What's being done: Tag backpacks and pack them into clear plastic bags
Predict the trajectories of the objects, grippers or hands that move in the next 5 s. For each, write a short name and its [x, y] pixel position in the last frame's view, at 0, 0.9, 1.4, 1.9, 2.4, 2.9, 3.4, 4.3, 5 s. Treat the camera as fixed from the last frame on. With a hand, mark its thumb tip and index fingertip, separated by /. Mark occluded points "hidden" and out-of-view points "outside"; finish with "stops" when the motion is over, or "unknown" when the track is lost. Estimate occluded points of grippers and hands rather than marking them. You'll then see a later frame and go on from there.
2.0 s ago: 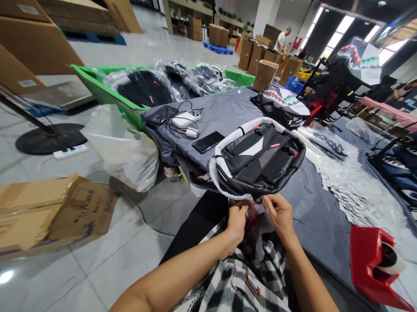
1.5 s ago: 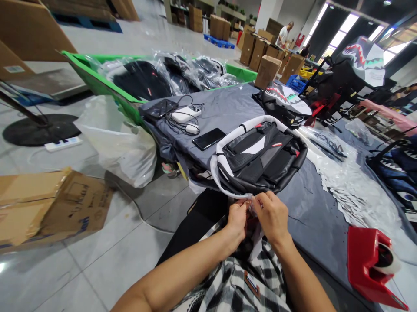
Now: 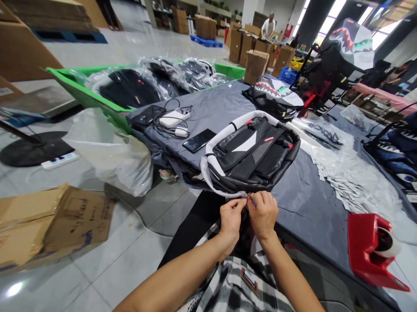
black and white backpack: [252, 154] [252, 153] [251, 155] [241, 156] [244, 157] [246, 159] [251, 155] stops
left hand: [247, 198]/[247, 201] [247, 202]/[246, 198] [252, 200]/[254, 197] [256, 201]/[251, 203] [258, 202]/[251, 205] [258, 204]/[253, 207] [258, 203]/[253, 206] [253, 197]/[251, 198] [252, 197]/[248, 195]
right hand: [252, 195]/[250, 200] [252, 196]/[251, 201] [252, 195]/[253, 201] [379, 259]/[369, 262] [404, 269]/[398, 282] [338, 251]/[330, 265] [255, 197]/[256, 202] [254, 199]/[253, 200] [250, 199]/[250, 208]

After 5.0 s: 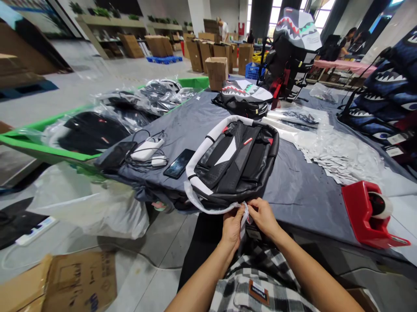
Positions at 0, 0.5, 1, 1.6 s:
black and white backpack: [235, 162] [236, 163] [254, 191] [251, 168]
left hand: [245, 204]/[242, 202] [248, 210]/[247, 206] [248, 180]/[254, 173] [264, 161]/[266, 148]
right hand: [244, 206]/[247, 215] [248, 204]/[258, 212] [300, 247]/[300, 237] [287, 134]/[289, 137]

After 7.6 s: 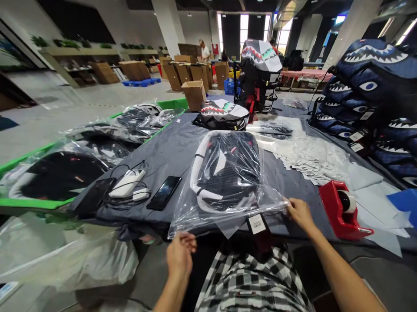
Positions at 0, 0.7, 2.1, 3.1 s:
dark hang tag with white label: [259, 231] [263, 232] [264, 237] [269, 247]
left hand: [180, 228]/[187, 236] [229, 225]/[223, 218] [258, 241]/[262, 242] [271, 234]/[272, 237]
right hand: [283, 199]/[287, 212] [257, 209]/[258, 213] [264, 218]/[267, 208] [282, 253]/[276, 254]

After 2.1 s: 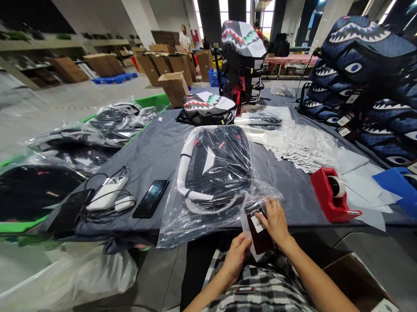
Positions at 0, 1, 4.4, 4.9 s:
clear plastic bag: [216, 184] [216, 184] [222, 198] [231, 187]
dark hang tag with white label: [259, 230] [265, 238] hidden hidden
left hand: [253, 235]/[257, 235] [265, 226]/[267, 229] [169, 241]/[172, 245] [166, 238]/[166, 235]
right hand: [258, 211]/[260, 201] [277, 242]/[272, 244] [281, 204]/[284, 216] [284, 202]/[287, 207]

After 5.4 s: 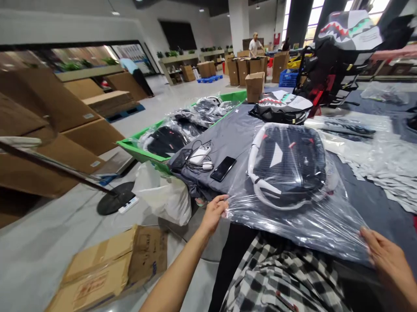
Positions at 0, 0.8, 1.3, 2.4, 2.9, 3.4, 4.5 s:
clear plastic bag: [290, 186] [282, 179] [285, 175] [285, 175] [280, 173] [275, 170] [284, 171]
left hand: [230, 202]/[228, 197] [225, 201]/[226, 202] [240, 183]/[235, 177] [283, 189]/[274, 198] unknown
right hand: [357, 226]/[355, 234] [386, 239]/[370, 238] [365, 207]/[353, 213] outside outside outside [290, 204]/[301, 196]

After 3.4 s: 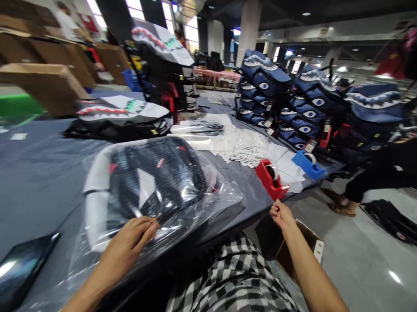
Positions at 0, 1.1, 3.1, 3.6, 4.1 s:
black and white backpack: [149, 186] [150, 185] hidden hidden [157, 185]
clear plastic bag: [155, 198] [167, 192] [232, 193] [205, 193] [169, 193]
left hand: [162, 227]/[160, 231] [157, 229]/[154, 238] unknown
right hand: [273, 196]/[278, 207] [182, 226]/[188, 210] unknown

